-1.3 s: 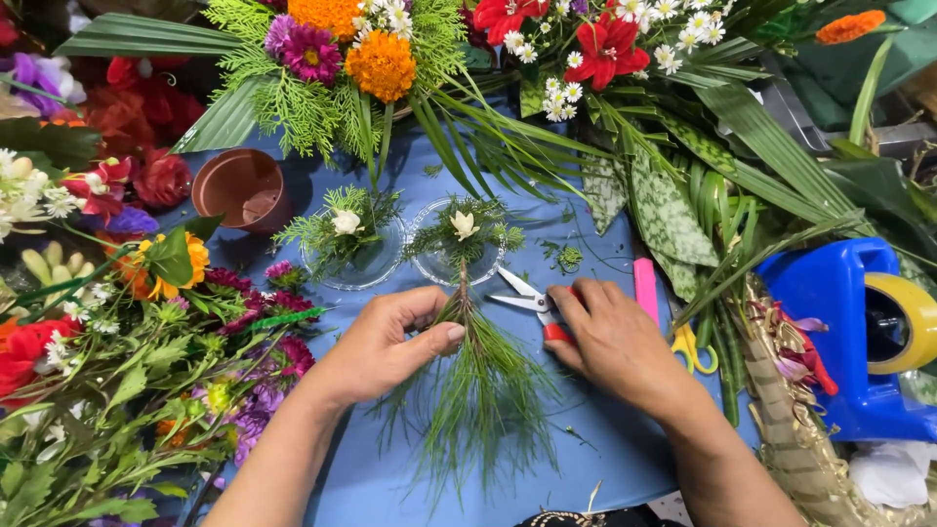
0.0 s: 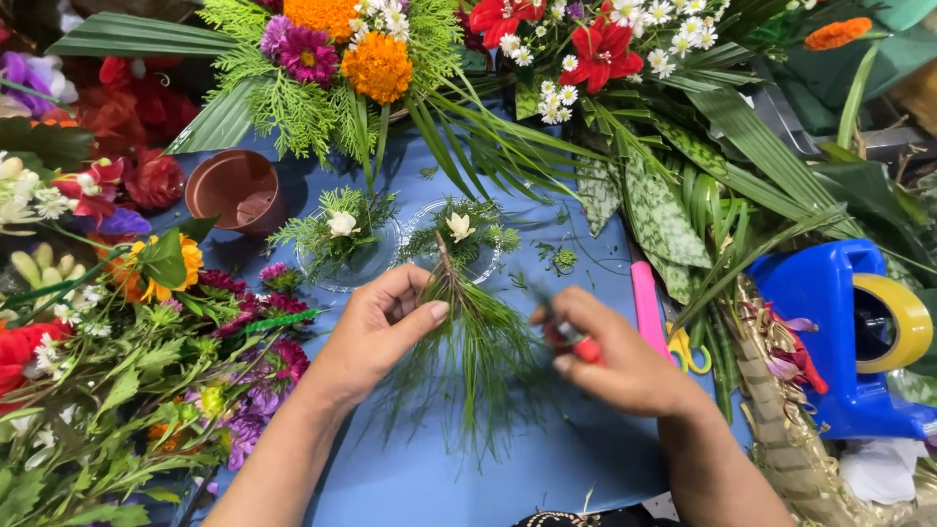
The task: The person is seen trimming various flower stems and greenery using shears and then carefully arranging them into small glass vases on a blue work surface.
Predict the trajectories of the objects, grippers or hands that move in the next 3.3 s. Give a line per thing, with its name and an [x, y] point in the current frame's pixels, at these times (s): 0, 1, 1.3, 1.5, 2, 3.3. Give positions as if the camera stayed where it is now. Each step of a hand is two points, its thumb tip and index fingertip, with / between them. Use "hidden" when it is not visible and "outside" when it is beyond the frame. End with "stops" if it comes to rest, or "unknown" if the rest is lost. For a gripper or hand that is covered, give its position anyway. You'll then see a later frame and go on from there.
long-needled pine sprig: [468, 337] [469, 393] [457, 387] stops
red-handled shears: [565, 331] [537, 336] [545, 330] stops
left hand: [440, 306]/[441, 296] [425, 364]/[402, 362] [405, 360]/[384, 352] [442, 357]/[416, 327] [458, 370]/[477, 318] [463, 387]/[479, 322]
right hand: [556, 364]/[545, 336] [537, 374]/[526, 315] [576, 321]/[572, 282] [693, 236]/[681, 244] outside [887, 79]/[867, 64]

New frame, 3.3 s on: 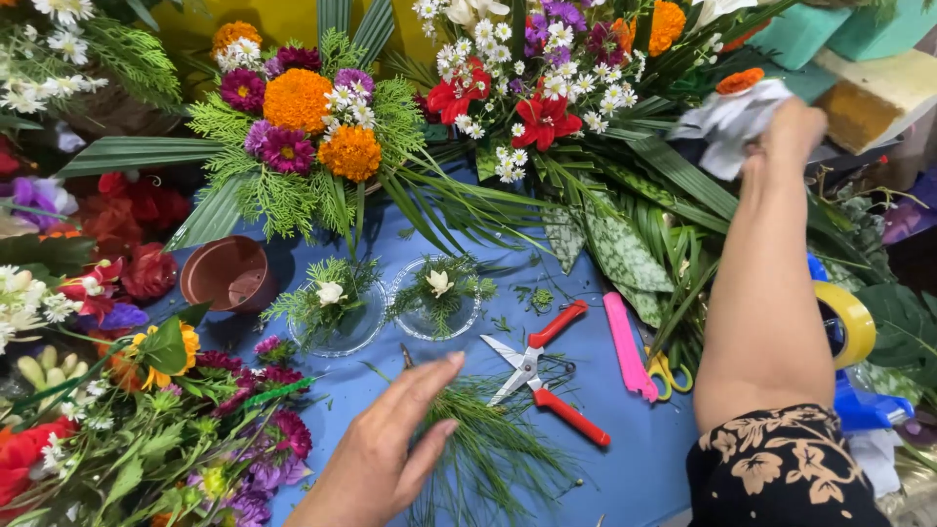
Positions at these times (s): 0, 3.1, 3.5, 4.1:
right hand: [790, 110]/[772, 100] [587, 352]/[587, 328] [612, 326]/[624, 298] [650, 304]/[661, 285]

